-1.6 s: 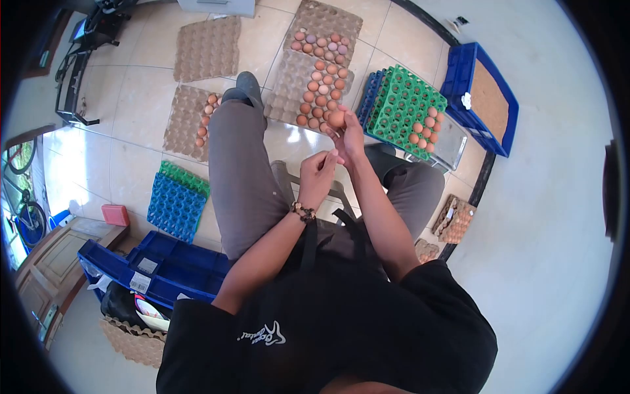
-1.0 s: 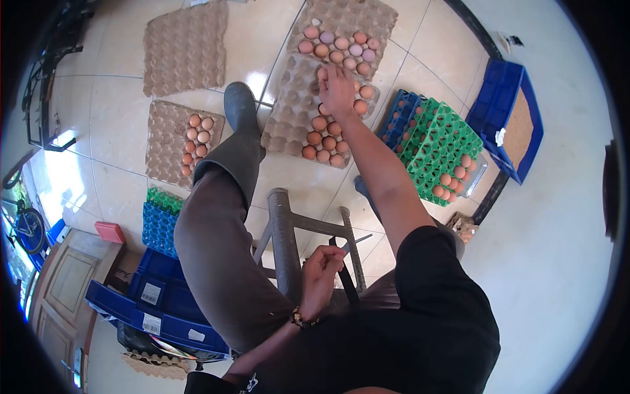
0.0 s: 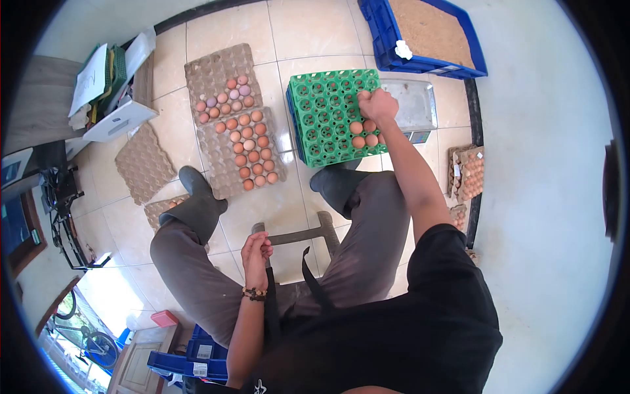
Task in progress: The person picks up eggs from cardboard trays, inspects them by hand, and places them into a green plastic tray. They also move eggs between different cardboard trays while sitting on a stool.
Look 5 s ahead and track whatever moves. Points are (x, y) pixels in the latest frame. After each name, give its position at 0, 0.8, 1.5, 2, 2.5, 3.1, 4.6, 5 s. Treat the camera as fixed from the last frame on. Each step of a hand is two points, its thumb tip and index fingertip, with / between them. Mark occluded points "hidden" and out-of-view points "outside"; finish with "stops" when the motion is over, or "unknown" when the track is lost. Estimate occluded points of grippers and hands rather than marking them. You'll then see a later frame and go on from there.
brown egg: (364, 97) (255, 264) (257, 258) (250, 249) (260, 181) (237, 85) (221, 87) (221, 87)
light brown egg: (376, 96) (376, 96) (376, 96) (376, 96) (376, 96) (376, 96) (383, 100) (273, 271)
left hand: (261, 236)/(266, 234) (233, 269)/(259, 261) (223, 276)/(255, 269) (228, 260)/(248, 252) (245, 248)/(257, 241) (247, 235)/(252, 231) (267, 236)/(274, 233) (254, 272)/(280, 261)
right hand: (360, 97)/(371, 105) (251, 303)/(252, 288) (245, 288)/(242, 281) (241, 293)/(229, 284) (242, 177)/(235, 187) (220, 87)/(222, 88) (392, 105)/(383, 97) (284, 290)/(279, 277)

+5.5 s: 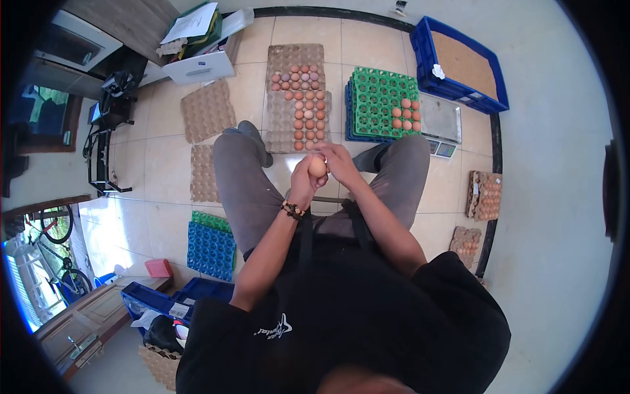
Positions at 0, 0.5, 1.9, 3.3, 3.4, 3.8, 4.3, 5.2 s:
light brown egg: (317, 166) (308, 165) (288, 101) stops
brown egg: (406, 103) (406, 103) (406, 103) (309, 166) (309, 161) (290, 158) (293, 157) (294, 122)
left hand: (307, 155)/(323, 159) (300, 154)/(316, 150) (307, 150)/(310, 148) (290, 157)/(306, 160) (288, 154)/(304, 158) (270, 154)/(285, 156) (273, 149)/(290, 144) (305, 151)/(311, 152)
right hand: (317, 151)/(313, 150) (301, 162)/(300, 153) (294, 92)/(293, 89) (291, 184)/(287, 162) (284, 170)/(283, 157) (275, 194)/(269, 179) (274, 155)/(269, 150) (291, 114)/(292, 115)

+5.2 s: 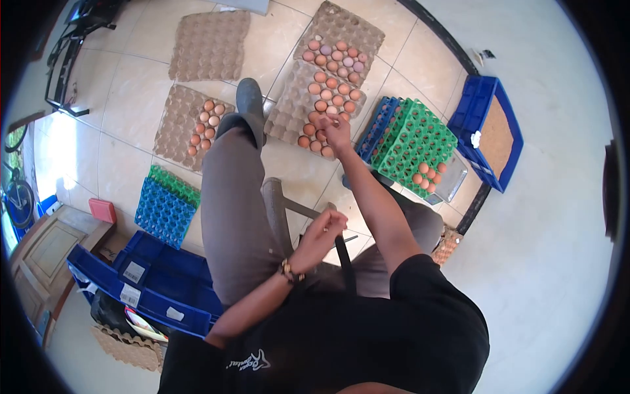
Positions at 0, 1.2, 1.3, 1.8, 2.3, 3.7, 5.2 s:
brown egg: (317, 119) (308, 99) stops
brown egg: (442, 168) (442, 168) (447, 165) (346, 256) (313, 235) (302, 117) (303, 111)
brown egg: (423, 168) (423, 168) (423, 168) (423, 168) (423, 168) (423, 168) (413, 227)
left hand: (341, 222)/(346, 222) (336, 213)/(337, 212) (338, 214)/(340, 213) (354, 239)/(366, 248) (323, 237)/(337, 231) (332, 211)/(334, 198) (355, 226)/(361, 224)
right hand: (323, 118)/(323, 117) (446, 166)/(447, 169) (455, 167)/(451, 167) (350, 275)/(367, 262) (329, 241)/(322, 214) (301, 120)/(307, 110) (418, 242)/(423, 219)

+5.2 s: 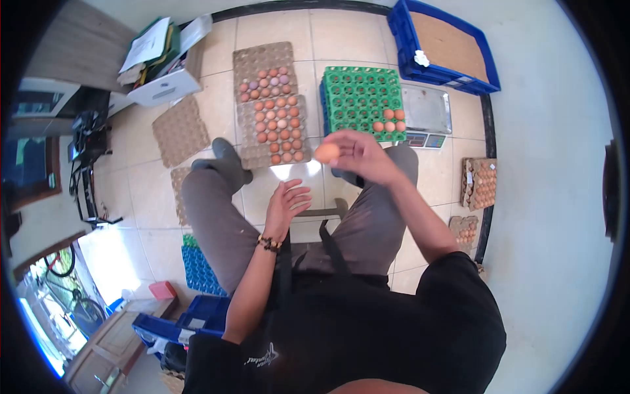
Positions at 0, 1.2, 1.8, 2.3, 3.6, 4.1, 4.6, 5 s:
brown egg: (327, 153) (261, 196) (264, 147) stops
dirt-speckled brown egg: (389, 114) (389, 114) (389, 114) (389, 114) (342, 166) (285, 213) (286, 209) (287, 202)
left hand: (285, 183)/(301, 181) (257, 192)/(268, 203) (264, 180)/(263, 193) (276, 182)/(275, 187) (297, 201)/(299, 188) (287, 237)/(279, 204) (290, 229)/(286, 201) (291, 220)/(287, 194)
right hand: (334, 160)/(326, 139) (252, 192)/(250, 190) (262, 147)/(259, 144) (270, 134)/(271, 132) (359, 168)/(337, 158) (302, 218)/(287, 212) (295, 213)/(289, 204) (318, 190)/(319, 181)

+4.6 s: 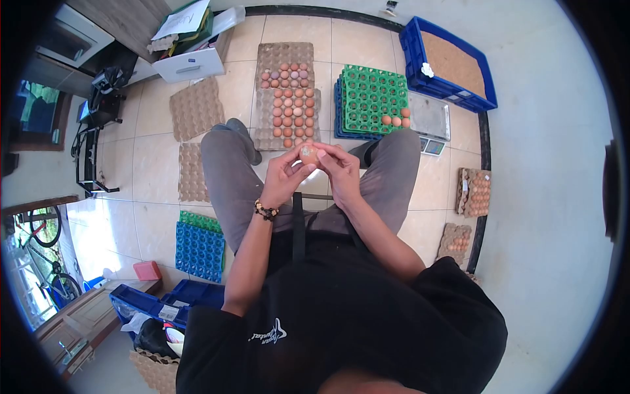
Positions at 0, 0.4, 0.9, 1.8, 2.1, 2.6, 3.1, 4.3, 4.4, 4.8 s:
left hand: (314, 167)/(312, 144) (314, 162)/(311, 141) (314, 166)/(312, 144) (313, 167)/(312, 143) (316, 166)/(312, 141) (311, 159)/(307, 138) (313, 161)/(313, 143) (299, 151)/(305, 136) stops
right hand: (320, 152)/(315, 145) (339, 145)/(340, 138) (312, 154)/(311, 146) (312, 153)/(312, 144) (325, 144)/(320, 147) (312, 152)/(312, 140) (324, 144)/(317, 146) (319, 149)/(314, 134) (315, 153)/(311, 135) (314, 148)/(310, 137)

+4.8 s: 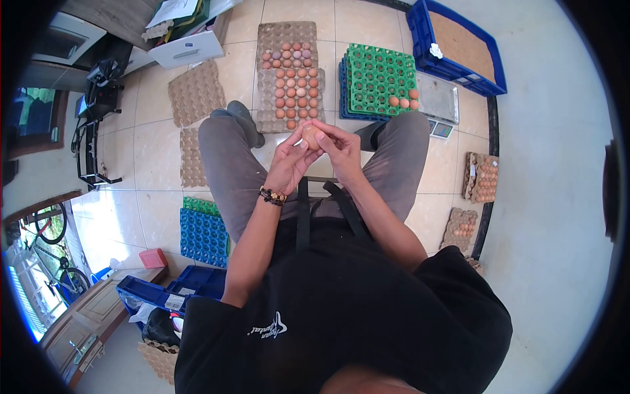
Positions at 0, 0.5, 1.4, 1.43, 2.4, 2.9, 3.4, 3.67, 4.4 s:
left hand: (304, 142)/(309, 122) (320, 148)/(320, 126) (308, 141)/(310, 121) (308, 141)/(310, 121) (310, 143)/(309, 123) (314, 146)/(312, 124) (319, 156)/(315, 129) (313, 151)/(311, 126) (312, 144)/(312, 124)
right hand: (319, 134)/(314, 121) (341, 121)/(336, 119) (324, 146)/(326, 125) (329, 140)/(332, 121) (324, 150)/(330, 123) (325, 156)/(335, 124) (330, 160)/(326, 134) (396, 130)/(404, 116) (323, 148)/(330, 128)

